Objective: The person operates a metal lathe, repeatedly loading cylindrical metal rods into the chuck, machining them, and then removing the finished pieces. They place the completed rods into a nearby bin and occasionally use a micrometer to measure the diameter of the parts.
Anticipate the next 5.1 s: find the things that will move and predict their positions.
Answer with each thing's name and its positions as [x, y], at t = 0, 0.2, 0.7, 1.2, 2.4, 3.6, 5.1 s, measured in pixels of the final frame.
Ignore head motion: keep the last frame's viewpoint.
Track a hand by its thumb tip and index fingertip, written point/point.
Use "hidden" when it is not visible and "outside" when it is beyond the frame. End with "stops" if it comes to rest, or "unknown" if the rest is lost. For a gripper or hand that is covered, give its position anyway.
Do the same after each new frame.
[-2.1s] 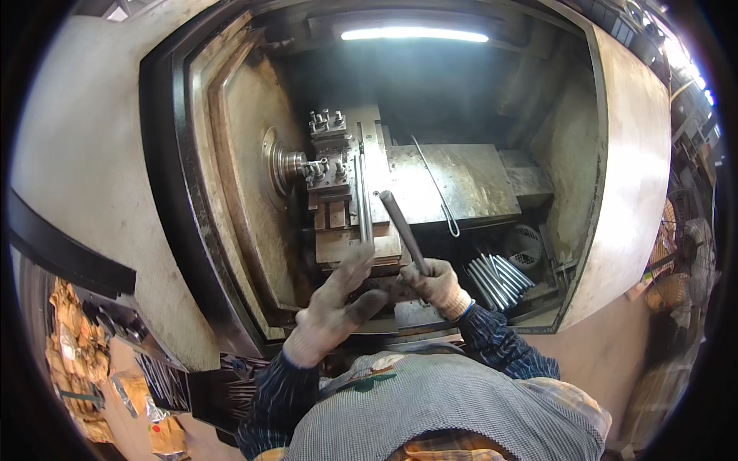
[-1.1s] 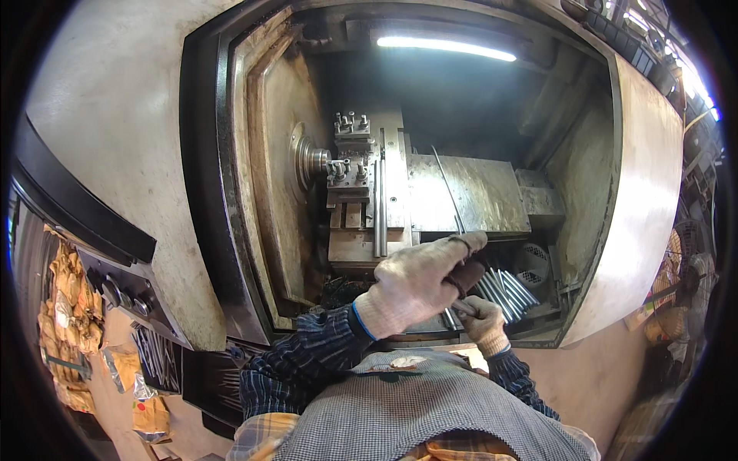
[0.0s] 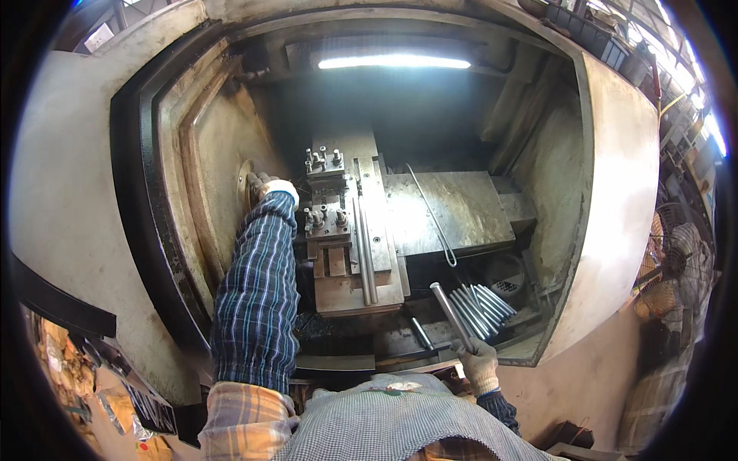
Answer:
plain steel rod: [453, 319] [453, 315] [452, 316] [370, 210] [315, 194] [287, 201] hidden
machined steel shaft: hidden hidden [319, 192] [343, 282] hidden [134, 366] outside
left hand: [290, 200]/[282, 188] [289, 199]/[283, 192] [381, 188]/[385, 186] [379, 272]/[377, 231] [100, 371]/[91, 358] [135, 366]/[120, 360] unknown
right hand: [457, 347]/[459, 345] [455, 344]/[457, 342] [454, 347]/[458, 346] [399, 239]/[406, 242] [341, 195]/[347, 190] [296, 227]/[291, 199] outside

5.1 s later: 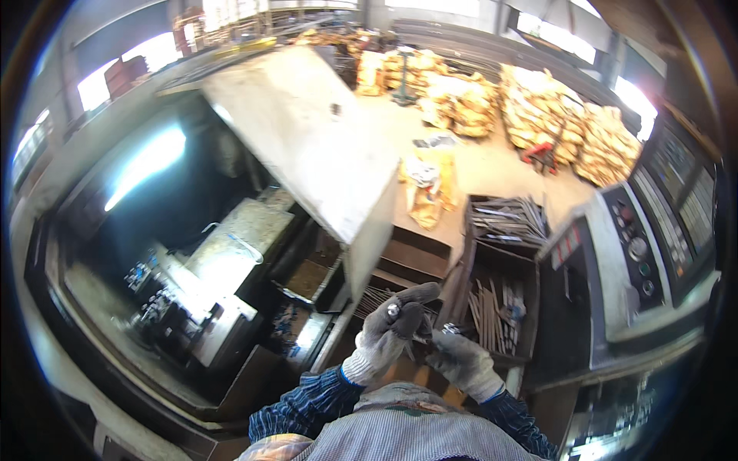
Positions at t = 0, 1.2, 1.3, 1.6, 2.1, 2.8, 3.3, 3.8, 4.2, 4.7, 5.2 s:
machined steel shaft: [406, 328] [300, 279] [298, 279] [281, 284] [261, 307] [273, 304] [276, 303] [290, 281] [302, 277] [306, 277] [264, 277]
machined steel shaft: hidden hidden hidden hidden hidden hidden hidden [136, 307] [143, 298] [153, 287] [163, 277]
left hand: [412, 307]/[425, 289] [293, 274]/[291, 265] [292, 274]/[290, 264] [270, 286]/[270, 274] [251, 308]/[253, 298] [268, 310]/[265, 296] [273, 306]/[270, 297] [208, 260]/[210, 253] [143, 306]/[135, 304] [174, 288]/[175, 290] [170, 233]/[162, 220]
right hand: [431, 358]/[433, 337] [329, 310]/[323, 302] [328, 308]/[322, 301] [309, 308]/[307, 306] [294, 323]/[294, 318] [306, 320]/[302, 314] [311, 321]/[309, 314] [320, 301]/[308, 301] [338, 304]/[333, 304] [342, 305]/[340, 305] [300, 293]/[307, 293]

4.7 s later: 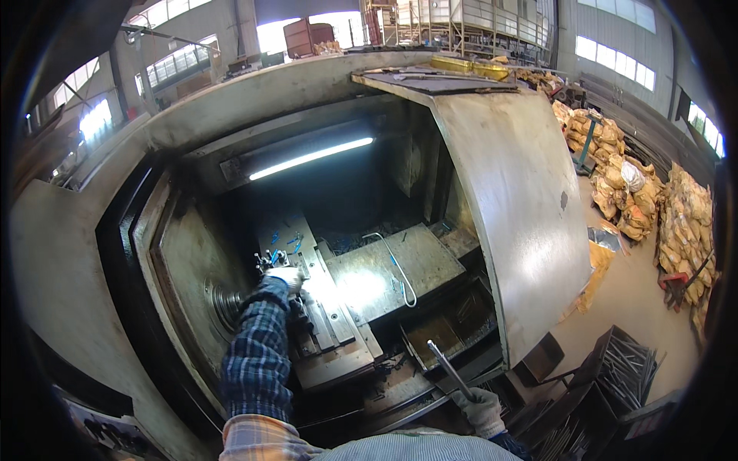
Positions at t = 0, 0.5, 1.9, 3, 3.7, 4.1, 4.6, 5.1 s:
machined steel shaft: [451, 371] [410, 349] [278, 292] [242, 303] [297, 340] stops
machined steel shaft: [278, 299] [295, 294] hidden hidden hidden hidden [443, 434] [451, 418]
left hand: [298, 283]/[298, 282] [329, 268]/[325, 246] outside outside [230, 439]/[212, 418] [419, 427]/[428, 405] [527, 449]/[527, 433] [528, 447]/[527, 427]
right hand: [459, 400]/[458, 397] [430, 371]/[435, 371] [311, 283]/[316, 281] [247, 312]/[248, 277] [513, 413]/[520, 395] [569, 452]/[576, 451] [558, 451]/[564, 451] [587, 446]/[595, 443]

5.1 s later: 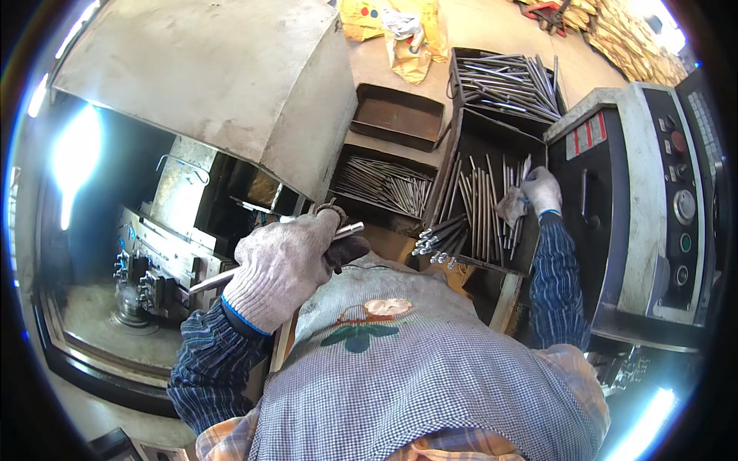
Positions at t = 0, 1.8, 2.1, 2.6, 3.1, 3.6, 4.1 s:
machined steel shaft: [274, 260] [281, 262] [281, 262] [275, 256] [272, 255] [266, 248] [271, 247]
blue-framed micrometer: [526, 175] [373, 232] [365, 235] [362, 232] [356, 229] [362, 214] [357, 216]
left hand: [349, 250]/[331, 225] [354, 284]/[336, 253] [355, 286]/[334, 252] [317, 273]/[317, 242] [308, 273]/[305, 242] [280, 260]/[302, 216] [282, 261]/[308, 215]
right hand: [524, 183]/[533, 176] [363, 174]/[355, 186] [356, 177]/[345, 189] [352, 172]/[346, 183] [340, 172]/[340, 181] [361, 142]/[343, 171] [346, 150]/[339, 171]

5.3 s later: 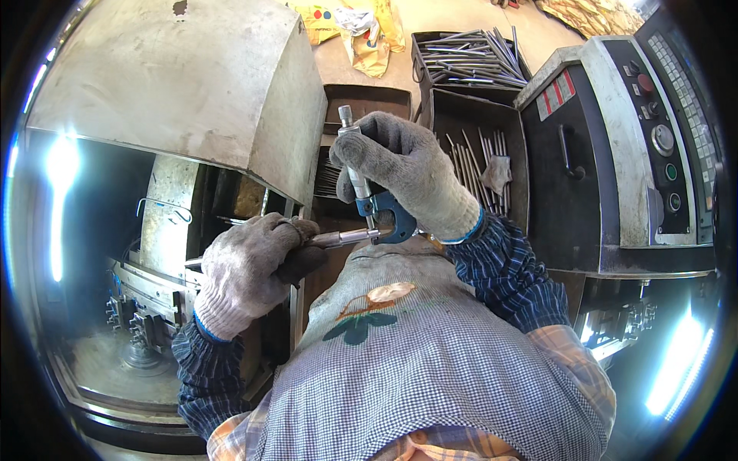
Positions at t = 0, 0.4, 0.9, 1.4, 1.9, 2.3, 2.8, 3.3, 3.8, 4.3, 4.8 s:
machined steel shaft: [283, 248] [276, 250] [292, 261] [295, 261] [293, 256] [293, 264] [296, 267] [294, 261] [289, 259] [291, 258] [293, 240]
blue-framed micrometer: [367, 203] [378, 194] [382, 213] [385, 216] [397, 203] [393, 206] [392, 209] [388, 203] [383, 201] [382, 205] [380, 196]
left hand: [309, 257]/[309, 227] [301, 257]/[298, 222] [315, 270]/[317, 235] [328, 270]/[315, 242] [311, 265]/[304, 236] [308, 271]/[309, 235] [312, 275]/[316, 236] [309, 273]/[312, 229] [306, 266]/[307, 230] [312, 265]/[307, 230] [286, 255]/[293, 226]
right hand: [343, 138]/[338, 157] [369, 119]/[348, 153] [365, 142]/[350, 170] [357, 159]/[354, 167] [389, 128]/[363, 156] [384, 128]/[357, 163] [382, 135]/[360, 164] [378, 128]/[352, 160] [375, 123]/[347, 158] [352, 143]/[347, 155] [353, 138]/[352, 154]

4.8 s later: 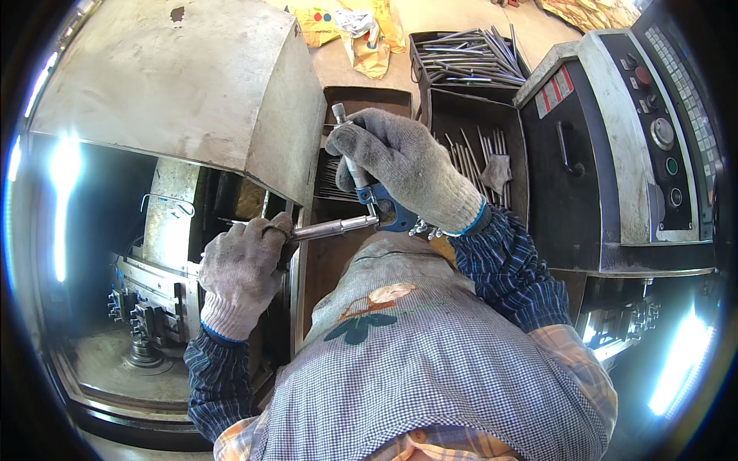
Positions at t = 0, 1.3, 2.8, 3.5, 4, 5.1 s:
machined steel shaft: [285, 236] [265, 219] [265, 229] [275, 228] [277, 230] [288, 241]
blue-framed micrometer: [366, 192] [374, 185] [385, 181] [390, 186] [391, 193] [409, 192]
left hand: [278, 251]/[284, 223] [208, 216]/[225, 189] [242, 233]/[242, 183] [253, 231]/[259, 181] [270, 218]/[274, 186] [290, 249]/[275, 190]
right hand: [336, 135]/[340, 151] [369, 113]/[355, 131] [391, 98]/[359, 129] [378, 114]/[371, 131] [379, 122]/[376, 141] [412, 107]/[373, 137]

